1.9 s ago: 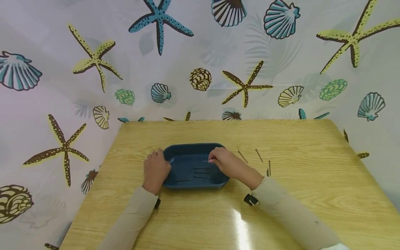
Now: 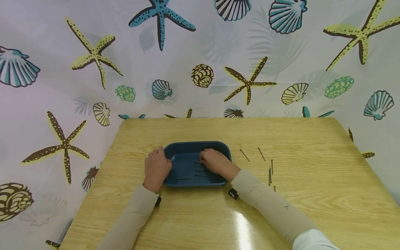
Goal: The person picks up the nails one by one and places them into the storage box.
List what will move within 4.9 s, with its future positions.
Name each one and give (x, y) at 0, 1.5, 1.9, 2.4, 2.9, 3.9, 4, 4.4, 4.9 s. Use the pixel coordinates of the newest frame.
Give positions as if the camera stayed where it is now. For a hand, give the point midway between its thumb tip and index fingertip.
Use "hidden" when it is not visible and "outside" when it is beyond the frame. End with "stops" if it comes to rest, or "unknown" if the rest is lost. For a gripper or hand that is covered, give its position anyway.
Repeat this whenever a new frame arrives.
right hand: (202, 160) (201, 154) (211, 151) (247, 146) (262, 151) (257, 153) (257, 153) (257, 157) (258, 159)

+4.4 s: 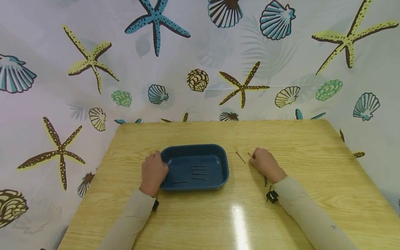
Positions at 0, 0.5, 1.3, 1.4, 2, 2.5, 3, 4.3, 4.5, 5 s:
thin metal nail: (251, 156) (252, 156) (241, 150) (240, 149) (230, 148) (220, 150) (210, 159) (198, 179) stops
right hand: (252, 159) (253, 160) (242, 153) (240, 152) (231, 151) (223, 153) (213, 161) (200, 177) stops

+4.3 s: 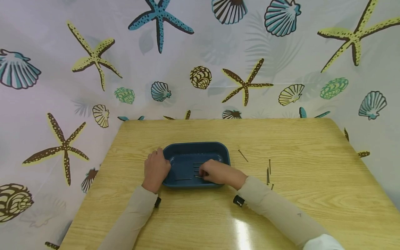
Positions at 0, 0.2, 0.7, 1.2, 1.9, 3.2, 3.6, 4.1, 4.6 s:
right hand: (202, 175) (202, 176) (202, 176) (202, 177) (201, 176) (229, 146) (239, 148) (241, 152) (239, 153)

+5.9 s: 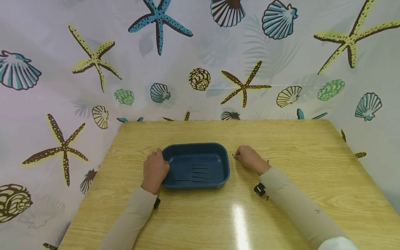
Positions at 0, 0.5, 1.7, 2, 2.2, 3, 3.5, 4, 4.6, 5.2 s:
thin metal nail: (235, 156) (235, 156) (222, 146) (211, 153) (207, 155) (197, 158) (195, 160) stops
right hand: (234, 156) (234, 155) (224, 147) (215, 153) (211, 154) (201, 157) (198, 159) (197, 159) stops

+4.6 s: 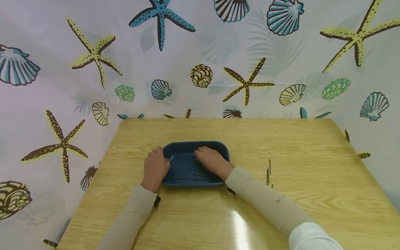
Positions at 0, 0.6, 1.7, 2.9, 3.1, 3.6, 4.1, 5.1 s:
right hand: (198, 157) (197, 156) (210, 147) (270, 168) (270, 169) (270, 169) (270, 167) (269, 166)

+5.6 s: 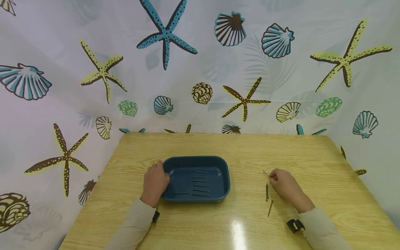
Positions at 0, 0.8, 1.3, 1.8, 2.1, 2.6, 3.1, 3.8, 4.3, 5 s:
thin metal nail: (267, 175) (252, 166) (238, 166) (221, 169) (209, 173) (197, 181) (189, 184) (181, 187) stops
right hand: (268, 175) (254, 168) (241, 166) (225, 169) (214, 174) (203, 179) (195, 181) (187, 183) stops

